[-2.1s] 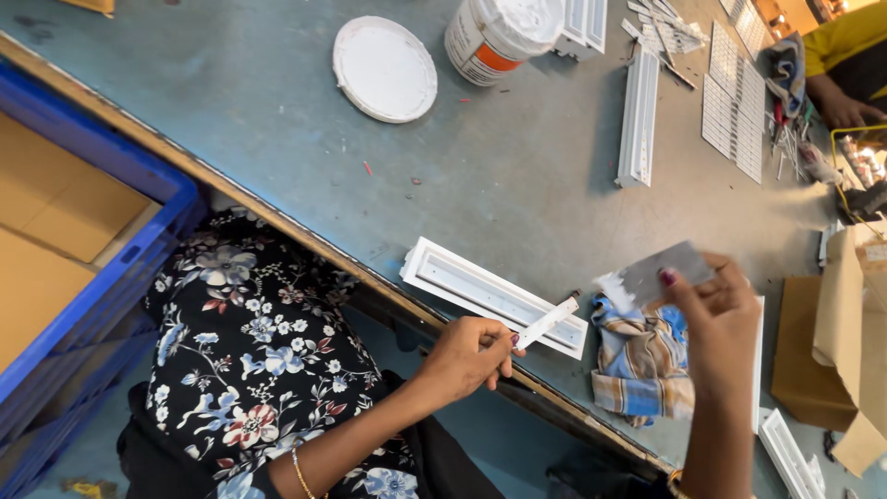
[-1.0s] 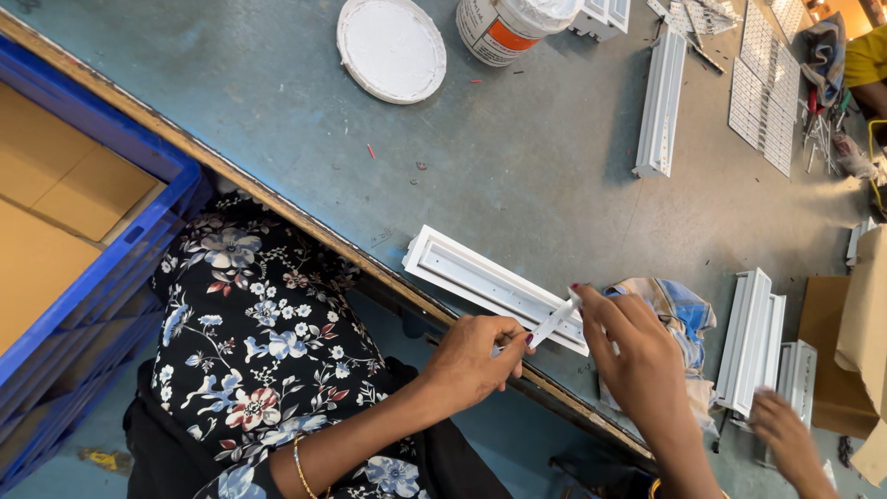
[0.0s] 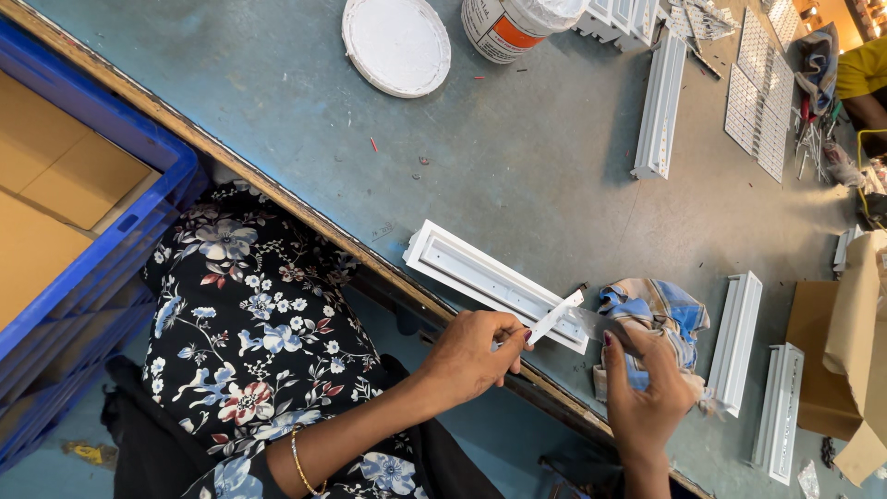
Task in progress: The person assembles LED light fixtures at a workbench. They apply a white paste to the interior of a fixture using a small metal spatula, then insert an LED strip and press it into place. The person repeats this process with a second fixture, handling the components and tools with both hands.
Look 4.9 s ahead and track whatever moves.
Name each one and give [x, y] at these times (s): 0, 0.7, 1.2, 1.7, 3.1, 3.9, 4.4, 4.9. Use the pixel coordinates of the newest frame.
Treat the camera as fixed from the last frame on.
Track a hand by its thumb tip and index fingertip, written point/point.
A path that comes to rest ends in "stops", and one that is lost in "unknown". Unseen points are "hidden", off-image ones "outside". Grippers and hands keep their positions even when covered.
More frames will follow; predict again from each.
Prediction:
small metal spatula: [604, 328] [608, 329] [594, 338] [584, 355] [599, 320] [639, 332] [664, 345] [648, 339]
white LED strip: [554, 317] [554, 318] [555, 318] [557, 318] [556, 317] [555, 318] [547, 317] [534, 316]
left hand: [528, 334]/[527, 351] [529, 336]/[528, 352] [532, 337]/[535, 350] [533, 338]/[535, 352] [532, 338]/[536, 350] [525, 331]/[527, 350] [519, 327]/[505, 346] [509, 321]/[487, 311]
right hand: [611, 339]/[626, 328] [615, 339]/[628, 329] [601, 347]/[614, 338] [592, 364]/[605, 354] [602, 330]/[609, 324] [651, 342]/[662, 332] [665, 346]/[665, 340] [645, 345]/[648, 332]

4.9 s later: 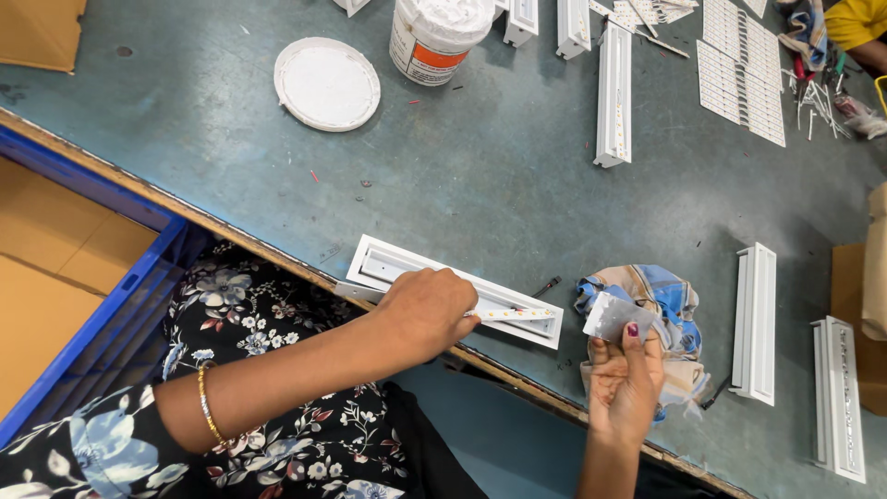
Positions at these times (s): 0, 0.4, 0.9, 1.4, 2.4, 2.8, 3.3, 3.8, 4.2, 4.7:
small metal spatula: [618, 320] [606, 323] [607, 319] [590, 313] [602, 304] [433, 141] [379, 117] stops
left hand: [476, 323]/[455, 316] [471, 315]/[451, 307] [466, 306]/[450, 301] [459, 307]/[449, 306] [451, 314]/[463, 304] [452, 308]/[457, 304] [453, 306]/[464, 299] [450, 308]/[458, 303] [451, 312]/[459, 305] [457, 304]/[460, 306]
right hand: [634, 332]/[636, 317] [620, 336]/[626, 317] [623, 332]/[624, 318] [605, 327]/[609, 310] [622, 314]/[628, 300] [465, 146]/[465, 144] [473, 175]/[476, 162] [549, 337]/[548, 325] stops

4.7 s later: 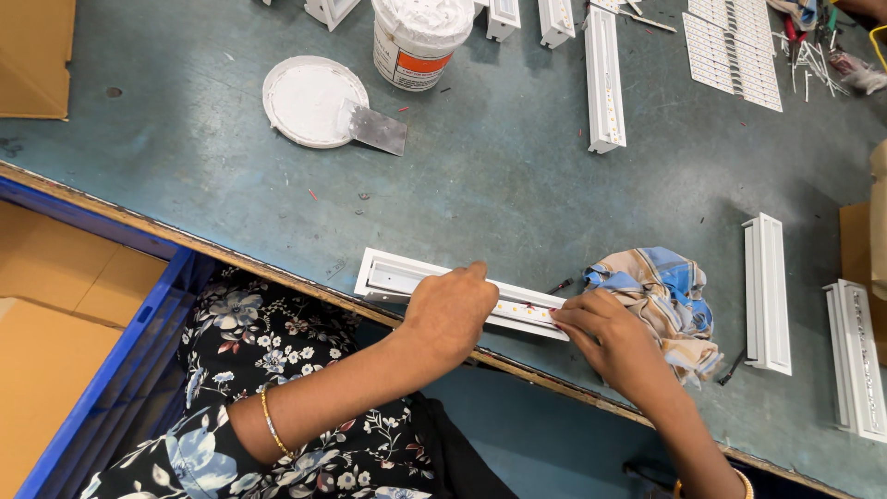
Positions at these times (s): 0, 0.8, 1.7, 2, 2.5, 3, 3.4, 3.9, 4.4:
white LED strip: [516, 310] [515, 309] [508, 315] [506, 312] [469, 303] [461, 302] [457, 302] [454, 302] [444, 300]
left hand: [470, 306]/[473, 307] [469, 324]/[472, 317] [471, 302]/[487, 272] [481, 294]/[485, 257] [403, 289]/[417, 269] [387, 287]/[391, 275] [382, 288]/[384, 274] [380, 286]/[380, 276] [379, 283]/[380, 280]
right hand: [561, 330]/[556, 315] [562, 323]/[556, 315] [545, 329]/[556, 294] [543, 326]/[548, 301] [534, 324]/[535, 294] [537, 321]/[529, 293] [551, 330]/[496, 309] [546, 327]/[496, 306] [516, 346]/[499, 310]

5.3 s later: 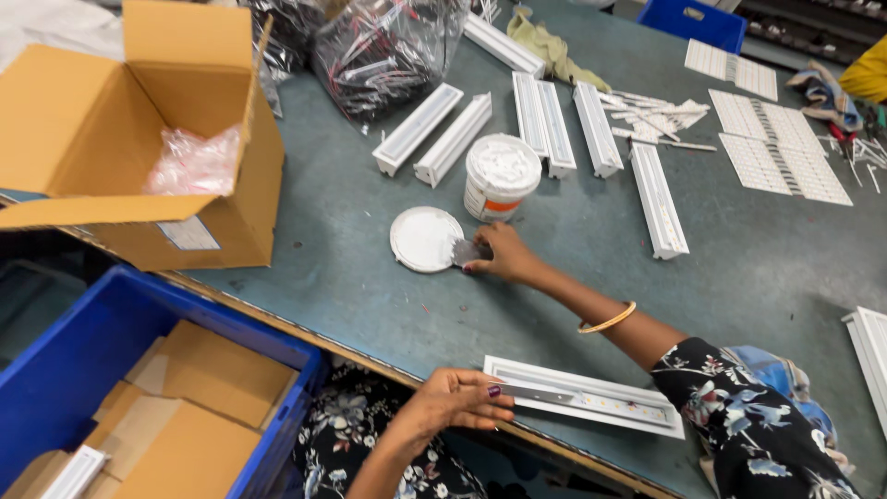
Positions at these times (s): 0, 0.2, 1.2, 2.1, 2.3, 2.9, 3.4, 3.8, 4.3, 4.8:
small metal spatula: [468, 252] [470, 243] [517, 148] [515, 200] [523, 194] [520, 169] [525, 170] [568, 217] [574, 415] [558, 438]
left hand: [491, 382]/[503, 389] [486, 378]/[500, 389] [489, 363]/[502, 381] [491, 362]/[503, 379] [489, 362]/[502, 380] [491, 364]/[503, 384] [492, 364]/[506, 384] [491, 375]/[509, 393] [487, 397]/[511, 417] [494, 406]/[515, 428]
right hand: [467, 268]/[477, 242] [471, 254]/[483, 249] [520, 152]/[522, 141] [524, 215]/[517, 198] [537, 207]/[530, 193] [543, 177]/[532, 165] [543, 169]/[536, 165] [595, 219]/[579, 218] [597, 458]/[592, 426] [580, 473]/[560, 443]

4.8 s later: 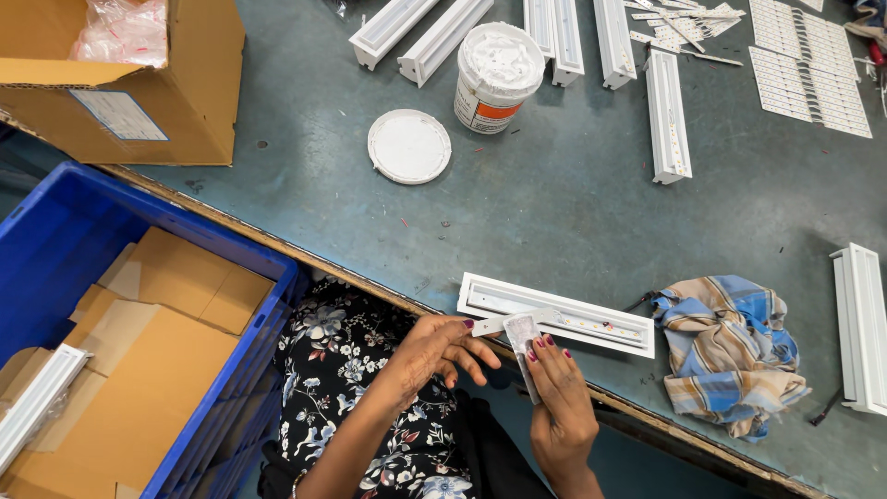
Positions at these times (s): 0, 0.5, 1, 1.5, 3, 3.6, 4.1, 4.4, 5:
small metal spatula: [527, 349] [540, 359] [543, 360] [537, 359] [523, 371] [548, 359] [553, 344] [553, 346] [550, 364]
left hand: [468, 319]/[487, 340] [471, 323]/[490, 345] [476, 327]/[494, 347] [478, 327]/[496, 348] [480, 326]/[492, 352] [479, 333]/[500, 344] [475, 332]/[486, 355] stops
right hand: [546, 382]/[529, 355] [572, 390]/[547, 358] [581, 391]/[552, 356] [569, 383]/[545, 355] [559, 395]/[531, 374] [581, 384]/[555, 358] [584, 372]/[560, 342] [582, 379]/[559, 347] [577, 390]/[555, 364]

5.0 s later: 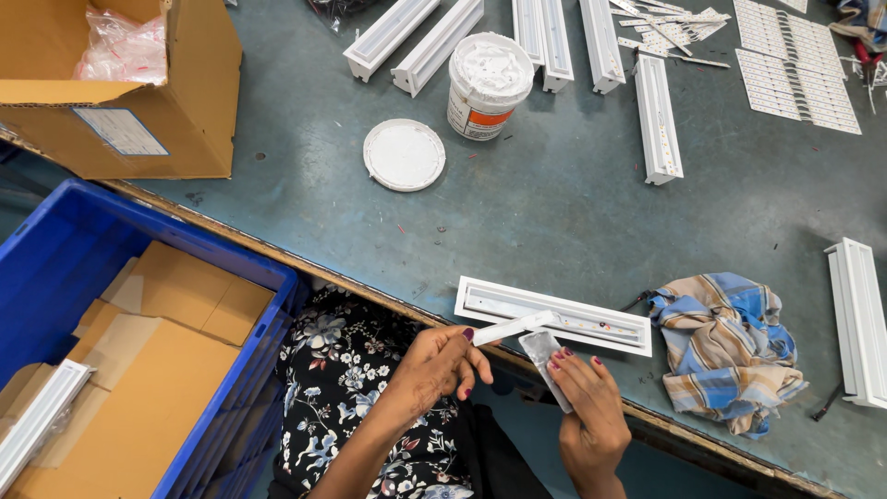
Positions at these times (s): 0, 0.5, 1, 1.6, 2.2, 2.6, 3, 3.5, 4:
small metal spatula: [547, 365] [545, 349] [526, 367] [518, 365] [538, 351] [529, 329] [470, 164] [448, 183] [448, 183]
left hand: [468, 330]/[487, 352] [474, 335]/[495, 349] [478, 338]/[499, 348] [480, 337]/[501, 346] [481, 334]/[504, 344] [474, 328]/[490, 346] [471, 313]/[489, 331] [461, 313]/[478, 329] [463, 323]/[479, 323]
right hand: [576, 390]/[553, 365] [573, 380]/[552, 347] [555, 395]/[529, 369] [548, 391]/[523, 364] [575, 380]/[549, 351] [571, 346]/[554, 322] [491, 166]/[488, 158] [488, 191]/[485, 182] [556, 302]/[541, 278]

